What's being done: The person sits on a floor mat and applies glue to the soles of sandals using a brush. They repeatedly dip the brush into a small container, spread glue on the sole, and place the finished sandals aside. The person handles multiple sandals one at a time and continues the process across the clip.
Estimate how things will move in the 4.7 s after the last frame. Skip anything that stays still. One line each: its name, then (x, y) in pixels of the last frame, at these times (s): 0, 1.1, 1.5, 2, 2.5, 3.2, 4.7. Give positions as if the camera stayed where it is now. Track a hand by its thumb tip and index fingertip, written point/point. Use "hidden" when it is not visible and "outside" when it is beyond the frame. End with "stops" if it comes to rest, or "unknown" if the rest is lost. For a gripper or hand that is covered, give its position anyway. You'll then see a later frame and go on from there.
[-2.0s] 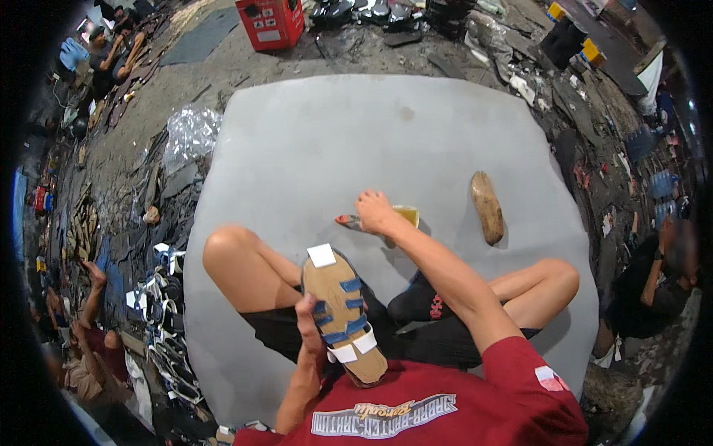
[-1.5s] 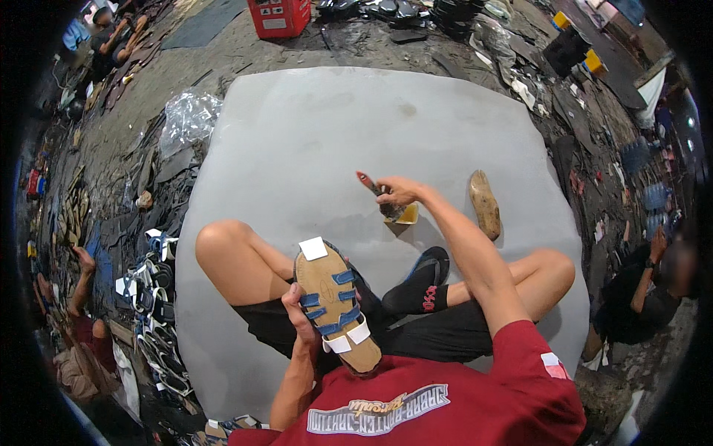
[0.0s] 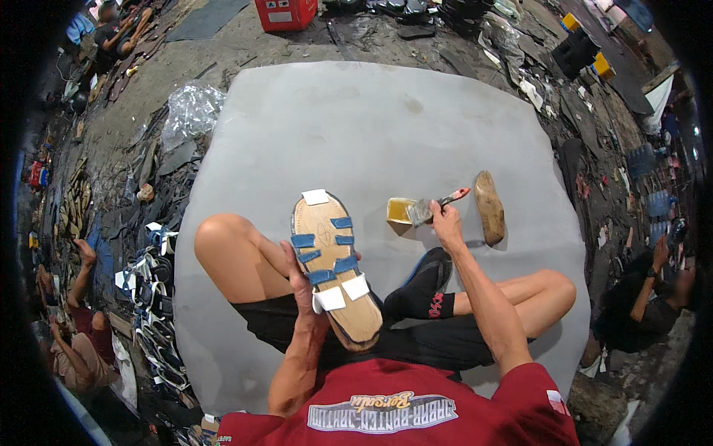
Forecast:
blue and white strapped sandal: (333, 265) (356, 272) (343, 274) (333, 287) (352, 284) (345, 280) (336, 274)
orange-handled glue brush: (435, 205) (429, 216) (420, 211) (442, 182) (402, 210) (422, 175) (351, 253)
wooden shoe last: (359, 342) (376, 338) (377, 340) (358, 350) (341, 358) (332, 362) (342, 347)
left hand: (278, 246)/(335, 234) (323, 289)/(344, 239) (294, 283)/(335, 250) (270, 279)/(327, 252) (309, 246)/(349, 244) (304, 245)/(347, 242) (286, 235)/(332, 228)
right hand: (432, 202)/(431, 215) (397, 230)/(400, 212) (370, 217)/(382, 199) (398, 196)/(398, 180) (368, 236)/(364, 219) (396, 192)/(387, 182) (333, 278)/(321, 259)

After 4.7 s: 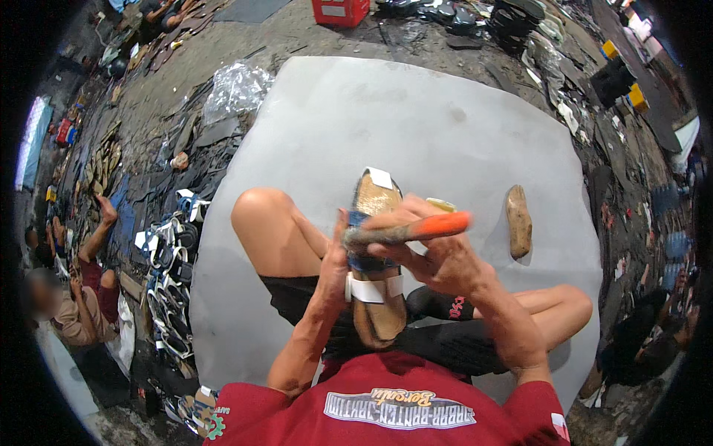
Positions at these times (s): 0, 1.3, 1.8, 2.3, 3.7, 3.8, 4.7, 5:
blue and white strapped sandal: (375, 259) (352, 241) (342, 235) (343, 213) (354, 222) (360, 223) (332, 223) (335, 219)
orange-handled glue brush: (405, 232) (439, 226) (503, 166) (440, 202) (450, 233) (448, 240) (457, 220) (420, 227)
wooden shoe last: (369, 332) (357, 327) (361, 313) (351, 280) (357, 302) (361, 300) (330, 312) (332, 309)
left hand: (334, 212)/(377, 214) (304, 207)/(350, 199) (286, 212)/(338, 202) (302, 236)/(345, 208) (317, 235)/(363, 225) (326, 234)/(369, 224) (286, 234)/(344, 215) (283, 227)/(343, 210)
right hand: (379, 258)/(371, 237) (415, 244)/(410, 224) (487, 169)/(484, 167) (434, 205)/(440, 203) (420, 254)/(419, 238) (402, 259)/(398, 241) (426, 237)/(423, 221) (400, 250)/(395, 235)

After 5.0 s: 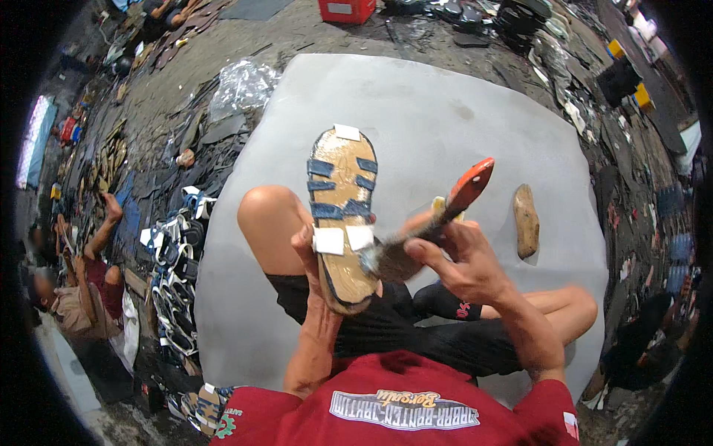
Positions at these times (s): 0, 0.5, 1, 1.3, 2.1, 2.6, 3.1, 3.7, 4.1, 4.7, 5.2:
blue and white strapped sandal: (343, 216) (329, 198) (354, 199) (367, 186) (372, 172) (424, 168) (484, 105) (487, 98) stops
orange-handled glue brush: (429, 225) (461, 206) (414, 255) (446, 211) (477, 225) stops
wooden shoe last: (340, 307) (348, 273) (347, 262) (359, 253) (373, 237) (452, 233) (483, 224) (485, 216) (536, 196) (446, 244) (411, 242)
left hand: (291, 224)/(351, 207) (298, 210)/(328, 195) (319, 213)/(357, 203) (309, 194)/(352, 183) (335, 184)/(359, 174) (392, 185)/(392, 173) (472, 105)/(468, 100) (460, 89)/(448, 88) (328, 138)/(338, 132) (225, 203)/(207, 211) (174, 188)/(170, 180)
right hand: (408, 248)/(404, 233) (428, 220)/(417, 211) (385, 277)/(374, 262) (433, 218)/(419, 206) (484, 226)/(490, 233) (444, 241)/(450, 219) (484, 254)/(498, 238) (493, 248)/(500, 237) (546, 233)/(518, 213) (465, 260)/(442, 242) (431, 284)/(436, 230)

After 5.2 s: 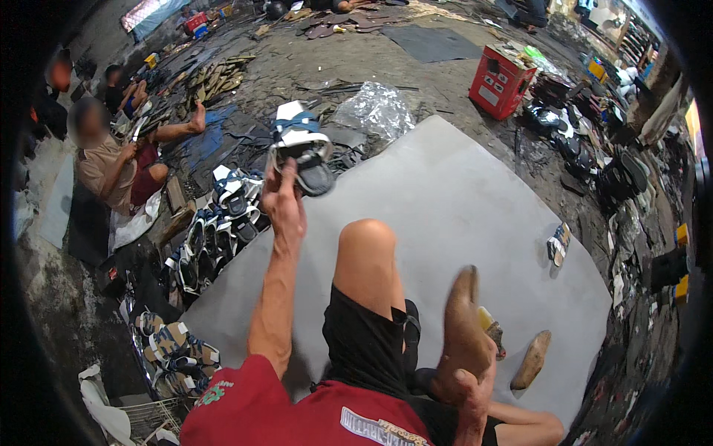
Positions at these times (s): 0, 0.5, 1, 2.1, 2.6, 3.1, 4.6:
blue and white strapped sandal: (301, 147) (400, 171) (420, 218) (442, 259) (407, 264) (434, 299) (407, 343)
wooden shoe last: (462, 334) (456, 296) (445, 276) stops
wooden shoe last: (531, 360) (531, 360) (531, 360) (453, 330) (421, 316) (433, 364) (374, 395)
left hand: (288, 164)/(286, 153) (385, 213)/(381, 198) (418, 276)/(414, 208) (432, 278)/(462, 265) (403, 274)/(417, 273) (407, 303)/(421, 287) (398, 303)/(431, 329)
right hand: (459, 372)/(477, 333) (449, 320)/(470, 298) (525, 309)/(542, 308) (436, 327)/(482, 297) (422, 301)/(437, 276) (460, 321)/(447, 309) (496, 333)/(487, 331)

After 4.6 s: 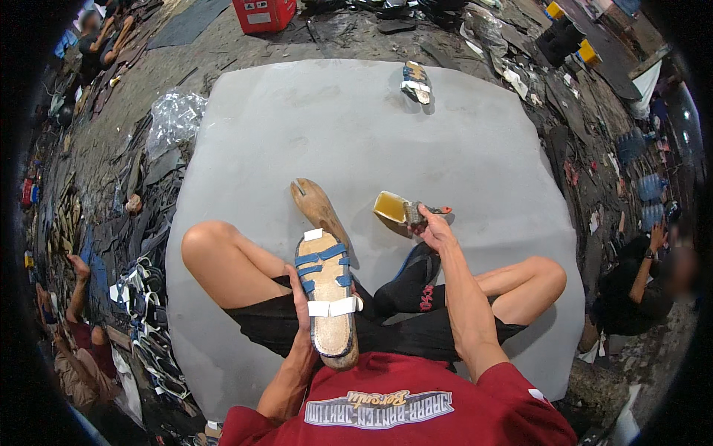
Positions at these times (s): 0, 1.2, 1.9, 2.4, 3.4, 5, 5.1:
blue and white strapped sandal: (328, 292) (300, 240) (365, 258) (355, 269) (342, 270) (325, 278) (326, 280)
orange-handled glue brush: (426, 212) (427, 195) (450, 195) (435, 218) (420, 234) (431, 210) (364, 232)
wooden shoe last: (340, 360) (319, 316) (345, 336) (345, 341) (342, 345) (313, 373) (314, 371)
left hand: (287, 266)/(337, 261) (272, 245)/(306, 221) (343, 275)/(347, 231) (338, 294)/(339, 240) (321, 297)/(323, 244) (276, 277)/(327, 265) (280, 271)/(324, 255)
right hand: (421, 204)/(412, 208) (414, 196)/(420, 195) (393, 203)/(402, 190) (378, 214)/(381, 196) (371, 227)/(377, 214) (398, 216)/(392, 200) (366, 236)/(361, 217)

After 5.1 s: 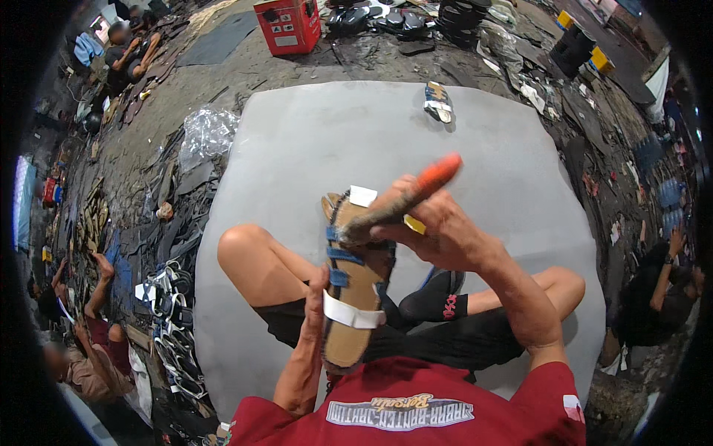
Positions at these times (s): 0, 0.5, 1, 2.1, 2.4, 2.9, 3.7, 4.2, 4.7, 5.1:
blue and white strapped sandal: (356, 279) (343, 268) (320, 260) (344, 245) (336, 259) (359, 265) (340, 265) (322, 248) (344, 257) (334, 239)
orange-handled glue brush: (399, 204) (443, 192) (418, 217) (382, 248) (432, 221) (370, 219) (397, 214) (469, 170) (390, 215) (375, 237)
wooden shoe last: (337, 367) (342, 357) (331, 349) (351, 329) (345, 344) (350, 330) hidden hidden (346, 348) (341, 331)
left hand: (314, 267)/(355, 256) (307, 256)/(349, 244) (294, 257)/(329, 238) (313, 249)/(335, 233) (309, 248)/(336, 235) (330, 249)/(345, 236) (313, 256)/(338, 241) (292, 252)/(331, 238) (316, 258)/(342, 239) (303, 237)/(339, 227)
right hand: (396, 233)/(392, 215) (410, 225)/(404, 209) (402, 240)/(394, 224) (356, 267)/(351, 251) (384, 252)/(380, 236) (355, 241)/(343, 226) (379, 230)/(376, 218) (446, 176)/(440, 177) (383, 227)/(379, 224) (361, 263)/(355, 250)

